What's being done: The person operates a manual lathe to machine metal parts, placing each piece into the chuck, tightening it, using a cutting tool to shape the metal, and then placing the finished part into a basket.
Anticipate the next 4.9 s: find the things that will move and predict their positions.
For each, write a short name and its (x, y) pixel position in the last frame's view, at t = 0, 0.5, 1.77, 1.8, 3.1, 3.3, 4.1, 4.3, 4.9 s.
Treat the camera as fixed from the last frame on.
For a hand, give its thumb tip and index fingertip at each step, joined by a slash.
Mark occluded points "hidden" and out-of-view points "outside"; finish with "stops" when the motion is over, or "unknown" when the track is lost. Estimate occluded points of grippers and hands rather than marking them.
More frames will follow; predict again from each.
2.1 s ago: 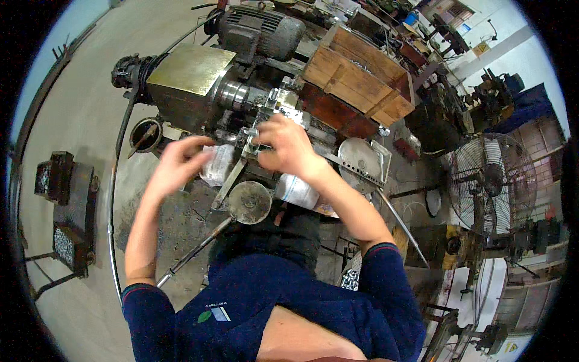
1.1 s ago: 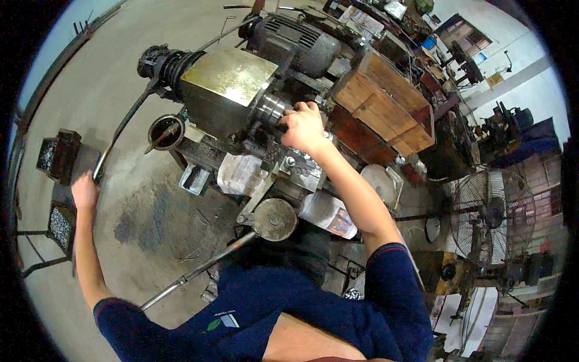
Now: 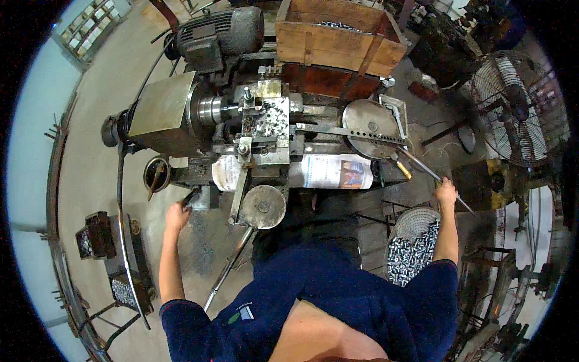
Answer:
long curved metal lever: (120, 213) (120, 213) (120, 213) (120, 213) (136, 214) (136, 218) (126, 213) stops
steel lever with large disc: (437, 178) (397, 215) (437, 180) stops
left hand: (188, 209)/(187, 203) (245, 254)/(242, 249) (193, 200)/(184, 196) (194, 199)/(185, 197) (144, 232)/(141, 240) (150, 236)/(145, 244) (138, 224)/(138, 225) (138, 221)/(140, 224) (136, 223)/(127, 216)
right hand: (436, 189)/(441, 179) (393, 240)/(401, 237) (397, 209)/(406, 194) (393, 211)/(401, 198) (233, 126)/(232, 120) (235, 120)/(237, 114) (422, 204)/(424, 200) (407, 237)/(409, 238) (410, 226)/(409, 222)

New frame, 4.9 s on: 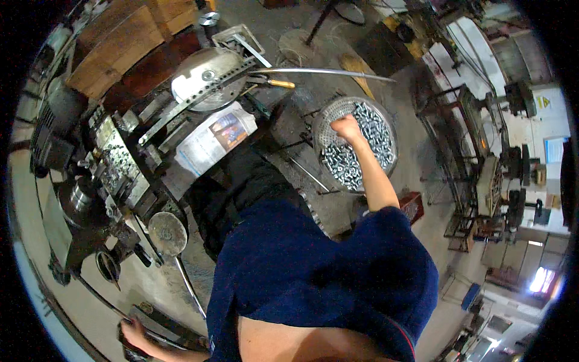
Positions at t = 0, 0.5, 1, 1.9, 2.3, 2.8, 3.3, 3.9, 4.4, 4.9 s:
long curved metal lever: (116, 310) (122, 324) (122, 324) (122, 324) (124, 322) (111, 336) (102, 321) stops
steel lever with large disc: (327, 71) (327, 71) (327, 71) (327, 71) (327, 71) (327, 71) (328, 74) (323, 116) (306, 142) (326, 68)
lathe tool carriage: (118, 161) (118, 161) (118, 161) (118, 161) (118, 161) (118, 161) (118, 161) (132, 158) (129, 158) (135, 152)
small metal part: hidden (160, 174) (154, 202) hidden hidden hidden (95, 174) stops
left hand: (127, 313)/(120, 314) (147, 197)/(161, 202) (138, 228)/(151, 236) (149, 335)/(139, 332) (154, 321)/(152, 324) (131, 333)/(125, 333) (147, 262)/(142, 257) (186, 279)/(181, 270) (197, 270)/(195, 266) (201, 269)/(198, 268)
right hand: (333, 129)/(330, 127) (176, 213)/(156, 207) (161, 230)/(143, 236) (105, 180)/(101, 173) (101, 184)/(99, 174) (102, 186)/(95, 179) (263, 82)/(255, 69) (336, 137)/(341, 132) (315, 167)/(321, 161) (325, 72)/(332, 64)

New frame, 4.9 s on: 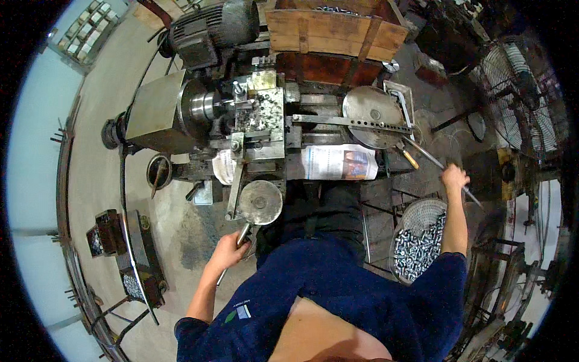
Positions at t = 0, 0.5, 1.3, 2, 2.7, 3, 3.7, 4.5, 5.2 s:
long curved metal lever: (126, 215) (126, 215) (126, 215) (133, 223) (136, 214) (139, 205) (133, 202) (141, 218) (141, 218)
steel lever with small disc: (233, 252) (227, 262) stops
left hand: (247, 246)/(244, 243) (191, 204)/(187, 201) (203, 196)/(197, 195) (145, 229)/(143, 238) (155, 220)/(154, 223) (151, 216)/(152, 220) (142, 212)/(143, 219) (197, 177)/(201, 161) (243, 168)/(249, 183)
right hand: (443, 172)/(451, 169) (316, 269)/(266, 265) (332, 177)/(311, 149) (228, 121)/(226, 115) (311, 30)/(316, 20) (375, 95)/(375, 77) (407, 231)/(409, 231) (370, 206)/(362, 187) (270, 199)/(254, 184)

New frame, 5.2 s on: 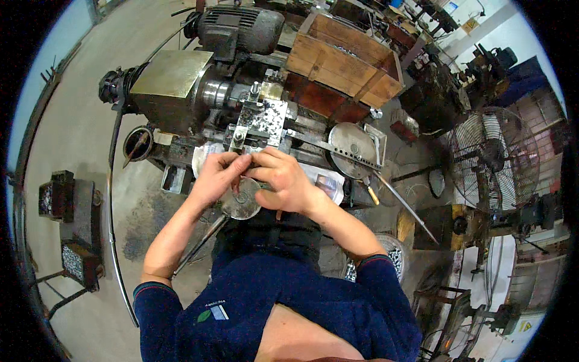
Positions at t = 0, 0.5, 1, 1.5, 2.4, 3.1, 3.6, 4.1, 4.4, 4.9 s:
long curved metal lever: (110, 181) (110, 181) (112, 182) (87, 177) (93, 176) stops
steel lever with large disc: (409, 208) (409, 208) (409, 208) (409, 208) (407, 206) (356, 237) (383, 228) (406, 209) stops
small metal part: (250, 160) hidden hidden hidden (230, 100) stops
left hand: (245, 157)/(242, 174) (103, 191)/(101, 183) (119, 211)/(108, 207) (80, 205)/(77, 200) (159, 186)/(157, 179) (210, 240)/(208, 235) (211, 243)/(206, 239) (164, 181)/(158, 178) (175, 179)/(167, 182) (163, 186)/(159, 181)
right hand: (262, 191)/(251, 174) (238, 113)/(242, 106) (235, 116)/(239, 107) (240, 116)/(239, 106) (399, 210)/(404, 202) (345, 255)/(352, 251) (382, 237)/(388, 239) (368, 220)/(383, 206) (339, 238)/(343, 229) (324, 158)/(322, 138)

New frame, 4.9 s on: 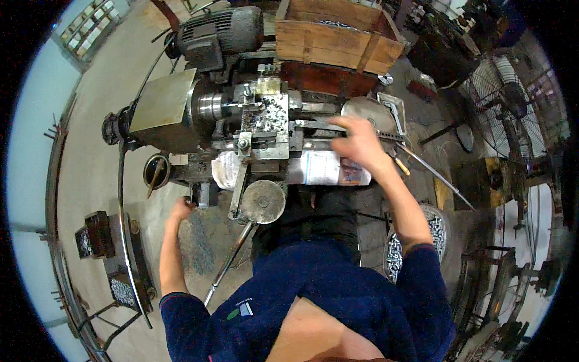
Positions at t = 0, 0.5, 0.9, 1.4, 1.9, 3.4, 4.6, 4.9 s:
long curved metal lever: (120, 213) (129, 216) (137, 213) (133, 213) (127, 204) (132, 220) (114, 225) (113, 217)
small metal part: (232, 105) (240, 97) (248, 89) hidden hidden hidden hidden hidden
left hand: (192, 202)/(187, 198) (139, 225)/(132, 234) (151, 229)/(150, 232) (144, 228)/(143, 221) (141, 227)/(142, 223) (258, 172)/(259, 179) (118, 244)/(116, 245) (123, 223)/(116, 218)
right hand: (338, 143)/(331, 122) (232, 122)/(230, 116) (255, 95)/(259, 85) (385, 108)/(386, 86) (402, 239)/(403, 241) (276, 197)/(265, 182) (239, 117)/(238, 109) (248, 119)/(238, 106)

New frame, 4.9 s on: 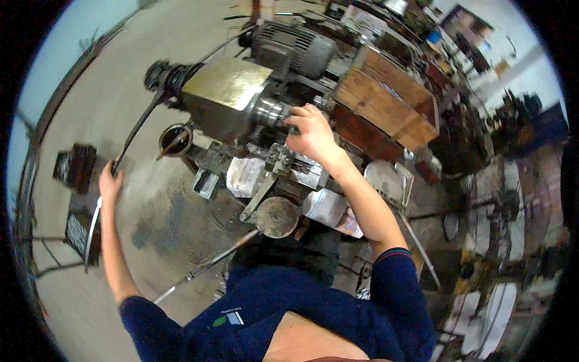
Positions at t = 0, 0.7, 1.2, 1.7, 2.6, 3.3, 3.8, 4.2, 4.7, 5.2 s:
long curved metal lever: (118, 161) (134, 158) (134, 158) (134, 158) (134, 158) (134, 158) (141, 167) (140, 168) (145, 168) (150, 164)
short black switch handle: (200, 183) (198, 176) (213, 180) (213, 180) (198, 180) (203, 181) stops
steel lever with small disc: (204, 266) (204, 266) (217, 255) (220, 248) (209, 261) stops
steel lever with large disc: (421, 248) (422, 250) (384, 271) (374, 271) (427, 247) stops
lathe tool carriage: (306, 163) (306, 163) (305, 147) (308, 146) (313, 151) stops
small metal part: hidden (282, 119) (282, 119) (282, 119) (282, 119) (282, 119) (294, 114) (304, 109) (318, 103) hidden
left hand: (120, 171)/(115, 163) (190, 184)/(192, 174) (230, 249)/(229, 238) (236, 251)/(231, 244) (203, 181)/(193, 186) (149, 159)/(147, 151) (142, 189)/(127, 183) (142, 188)/(131, 186) (150, 190)/(147, 188) (150, 183)/(149, 185)
right hand: (298, 140)/(294, 125) (414, 249)/(421, 240) (374, 288)/(381, 286) (364, 285)/(367, 286) (374, 262)/(383, 254) (295, 145)/(295, 133) (273, 134)/(274, 127) (279, 136)/(281, 131) (318, 122)/(323, 116) (384, 164)/(388, 143)

